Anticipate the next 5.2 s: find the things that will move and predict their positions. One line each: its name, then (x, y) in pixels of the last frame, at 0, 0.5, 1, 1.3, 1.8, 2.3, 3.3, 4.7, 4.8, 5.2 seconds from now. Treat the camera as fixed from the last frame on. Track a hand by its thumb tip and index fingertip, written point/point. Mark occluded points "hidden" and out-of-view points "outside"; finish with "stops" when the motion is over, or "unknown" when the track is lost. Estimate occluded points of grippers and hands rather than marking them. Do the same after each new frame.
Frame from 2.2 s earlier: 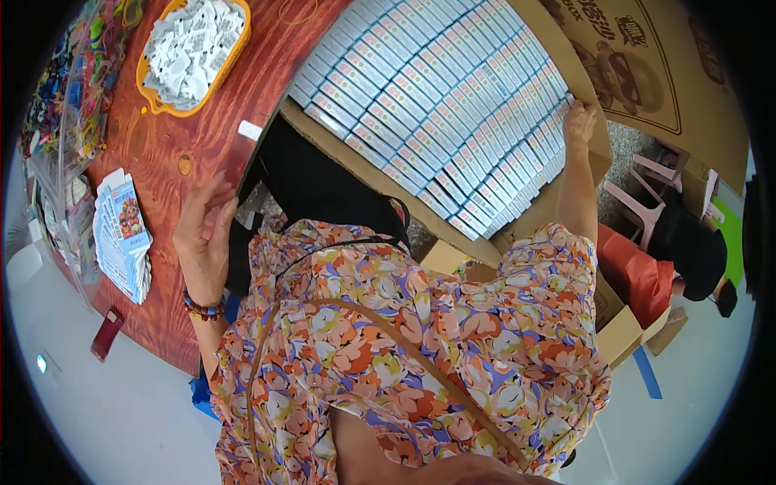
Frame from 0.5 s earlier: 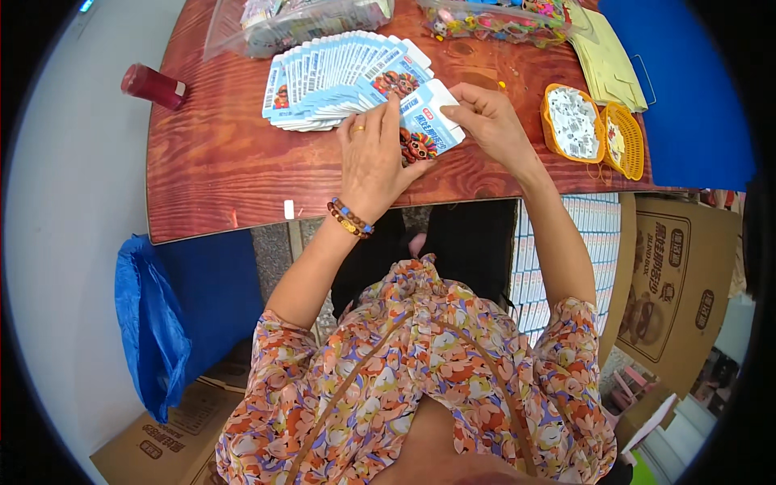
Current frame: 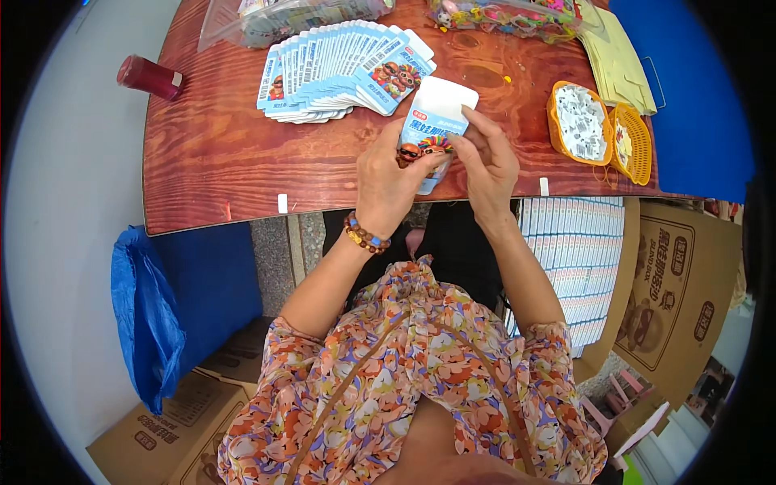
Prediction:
light blue cartoon-printed small box: (430, 136) (425, 158) (431, 164) (425, 179) (429, 179) (430, 194) (454, 136) (424, 77) (424, 79) (408, 78)
blue plastic toy: hidden hidden hidden hidden hidden hidden hidden (443, 47) (430, 51) (448, 19)
left hand: (442, 161)/(414, 119) (419, 171)/(400, 119) (422, 174)/(412, 130) (426, 185)/(411, 136) (428, 186)/(403, 129) (433, 189)/(429, 152) (421, 159)/(399, 111) (436, 112)/(398, 58) (434, 113)/(398, 58) (420, 112)/(379, 61)
right hand: (456, 141)/(462, 109) (454, 141)/(448, 129) (467, 111)/(454, 110) (457, 135)/(441, 124) (459, 146)/(446, 134) (460, 171)/(443, 149) (480, 125)/(468, 113) (468, 31)/(464, 22) (456, 46)/(453, 38) (487, 29)/(486, 27)

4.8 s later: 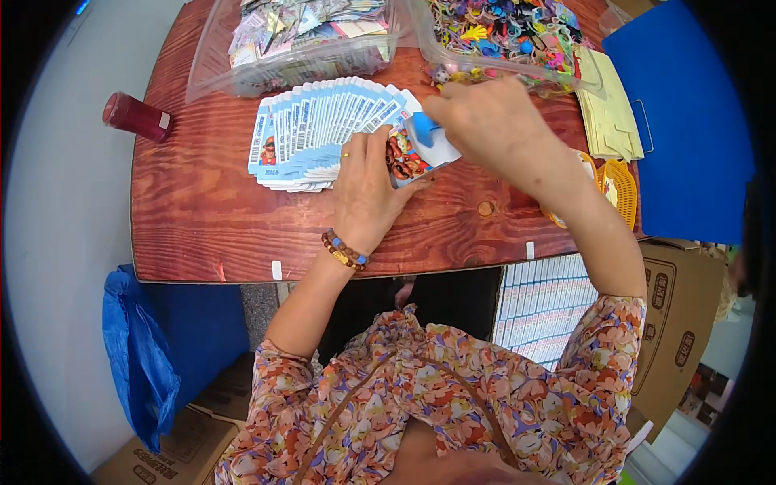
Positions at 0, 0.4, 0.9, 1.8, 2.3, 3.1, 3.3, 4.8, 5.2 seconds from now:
light blue cartoon-printed small box: (415, 153) (399, 152) (347, 163) (368, 147) (416, 160) (395, 160) (406, 158) (413, 168) (419, 171)
blue plastic toy: (423, 127) (443, 90) (450, 109) (450, 109) (450, 109) (458, 107) (474, 125) hidden hidden
pink cartoon card packet: hidden hidden hidden (414, 71) (423, 141) (396, 149) (407, 148) (417, 162) (422, 164)
left hand: (423, 184)/(389, 129) (409, 183)/(369, 131) (371, 197)/(324, 140) (385, 178)/(334, 128) (419, 192)/(384, 123) (407, 190)/(368, 133) (406, 191)/(376, 133) (422, 203)/(389, 139) (423, 204)/(394, 136)
right hand: (450, 121)/(448, 113) (483, 101)/(482, 98) (348, 25)/(355, 18) (457, 51)/(459, 68) (460, 130)/(476, 134) (477, 112)/(478, 103) (475, 120)/(474, 120) (483, 32)/(480, 30) (456, 36)/(449, 35)

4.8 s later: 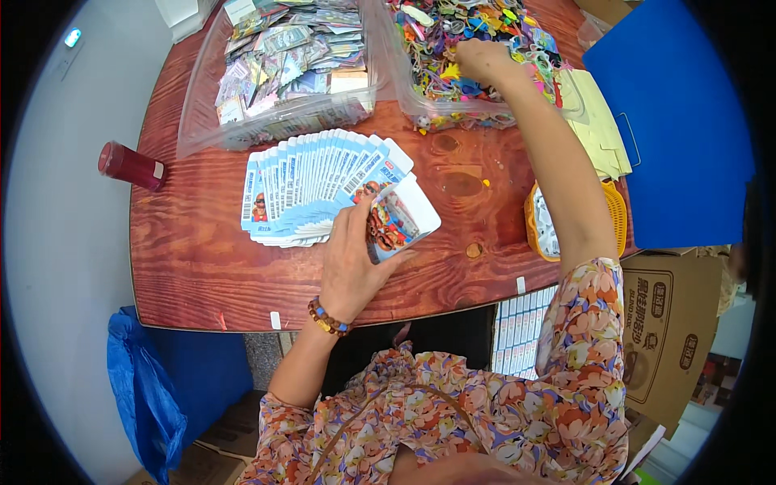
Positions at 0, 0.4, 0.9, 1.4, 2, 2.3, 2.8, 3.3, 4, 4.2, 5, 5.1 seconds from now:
light blue cartoon-printed small box: (398, 221) (404, 223) (397, 223) (414, 207) (424, 217) (395, 248) (466, 272) (471, 269) (493, 259) (499, 254) (483, 256) (482, 256)
blue plastic toy: hidden hidden hidden hidden hidden (394, 252) (457, 276) hidden hidden hidden hidden hidden
pink cartoon card packet: (401, 215) (406, 216) (399, 216) hidden hidden hidden (468, 269) hidden hidden hidden hidden hidden
purple hair tie with charm: hidden hidden hidden (476, 89) (464, 181) (466, 153) stops
small white sachet: hidden hidden hidden hidden hidden hidden hidden (577, 206) (574, 209) (534, 254) hidden hidden
left hand: (409, 253)/(372, 194) (410, 255)/(377, 191) (406, 256)/(370, 194) (425, 241)/(387, 185) (430, 249)/(396, 198) (417, 274)/(380, 229) (466, 302)/(451, 250) (470, 297)/(461, 243) (483, 286)/(482, 237) (486, 282)/(484, 233) (480, 285)/(472, 233) (480, 284)/(472, 232)
right hand: (462, 68)/(459, 65) (435, 75)/(428, 74) (449, 65)/(460, 66) (484, 78)/(491, 96) (469, 164)/(460, 166) (517, 162)/(518, 156) (558, 217)/(564, 210) (580, 211)/(578, 206) (578, 214)/(574, 216) (550, 246)/(549, 247) (592, 205)/(596, 201) (599, 203)/(601, 203)

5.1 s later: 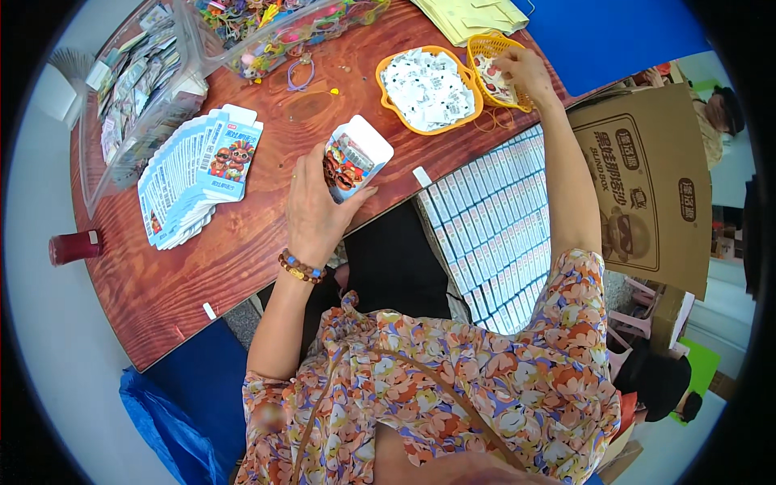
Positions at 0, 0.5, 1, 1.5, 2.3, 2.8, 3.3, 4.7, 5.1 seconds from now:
light blue cartoon-printed small box: (353, 160) (364, 157) (338, 145) (338, 168) (337, 197) (344, 200) (349, 207) (397, 219) (555, 225)
small pale paper tag: (493, 69) (366, 126) hidden hidden hidden hidden hidden hidden hidden
left hand: (369, 190)/(325, 142) (378, 188)/(336, 140) (362, 173)/(306, 132) (329, 188)/(304, 148) (335, 204)/(316, 169) (339, 209)/(305, 171) (348, 217)/(319, 169) (384, 224)/(378, 190) (419, 243)/(412, 191)
right hand: (499, 63)/(502, 63) (379, 134)/(380, 129) (358, 173)/(359, 146) (364, 160)/(351, 142) (347, 154)/(335, 150) (355, 167)/(341, 162) (360, 178)/(349, 166) (417, 224)/(406, 193) (559, 232)/(555, 228)

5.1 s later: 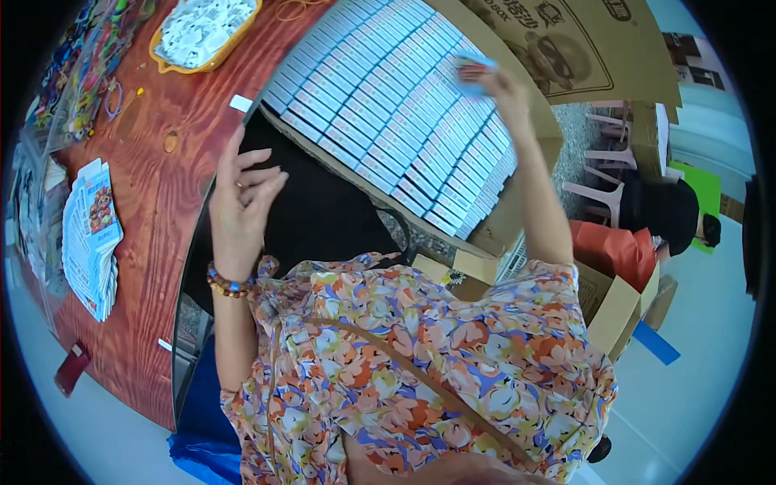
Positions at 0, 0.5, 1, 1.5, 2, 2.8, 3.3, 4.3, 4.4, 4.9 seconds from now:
light blue cartoon-printed small box: (474, 75) (508, 108) (467, 139) (482, 81) (490, 108) (553, 92) (550, 94) (538, 102) stops
left hand: (277, 180)/(238, 130) (338, 156)/(335, 105) (427, 132)/(452, 120) (447, 82)/(461, 66) (466, 98)/(490, 85) (363, 143)/(393, 101) (358, 150)/(384, 108) (352, 153)/(372, 114) (347, 152)/(367, 113) (347, 154)/(365, 117)
right hand: (482, 81)/(477, 78) (514, 110)/(516, 102) (464, 149)/(458, 123) (524, 106)/(539, 100) (479, 124)/(482, 96) (547, 99)/(552, 90) (545, 101)/(550, 93) (531, 110)/(536, 116) (532, 105)/(535, 113) (528, 93)/(534, 110)

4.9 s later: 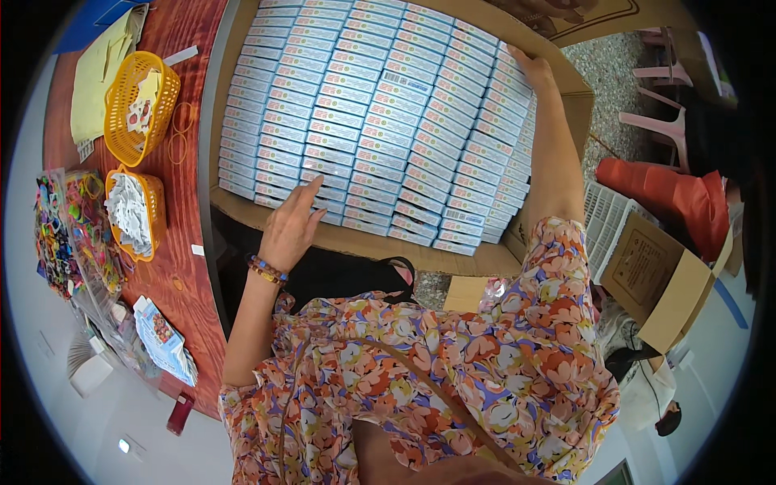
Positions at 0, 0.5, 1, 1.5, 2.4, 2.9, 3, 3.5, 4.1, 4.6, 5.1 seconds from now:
light blue cartoon-printed small box: (162, 327) (162, 327) (162, 327) (168, 309) (171, 335) (181, 334) (183, 339) (187, 349) (195, 352) (199, 345) (201, 347)
left hand: (320, 212)/(320, 177) (303, 228)/(297, 197) (262, 256)/(246, 247) (189, 308)/(167, 327) (196, 317)/(172, 334) (194, 324)/(185, 322) (197, 328)/(183, 327) (204, 332)/(182, 331) (207, 334)/(185, 329) (211, 329)/(188, 325) (214, 327)/(185, 317)
right hand: (505, 48)/(525, 60) (540, 91)/(531, 87) (523, 61)/(532, 46) (208, 259)/(195, 262) (155, 302)/(148, 297) (181, 306)/(169, 306) (179, 309)/(170, 310) (177, 322)/(172, 323) (180, 322)/(180, 320) (185, 313)/(184, 314) (198, 314)/(186, 319)

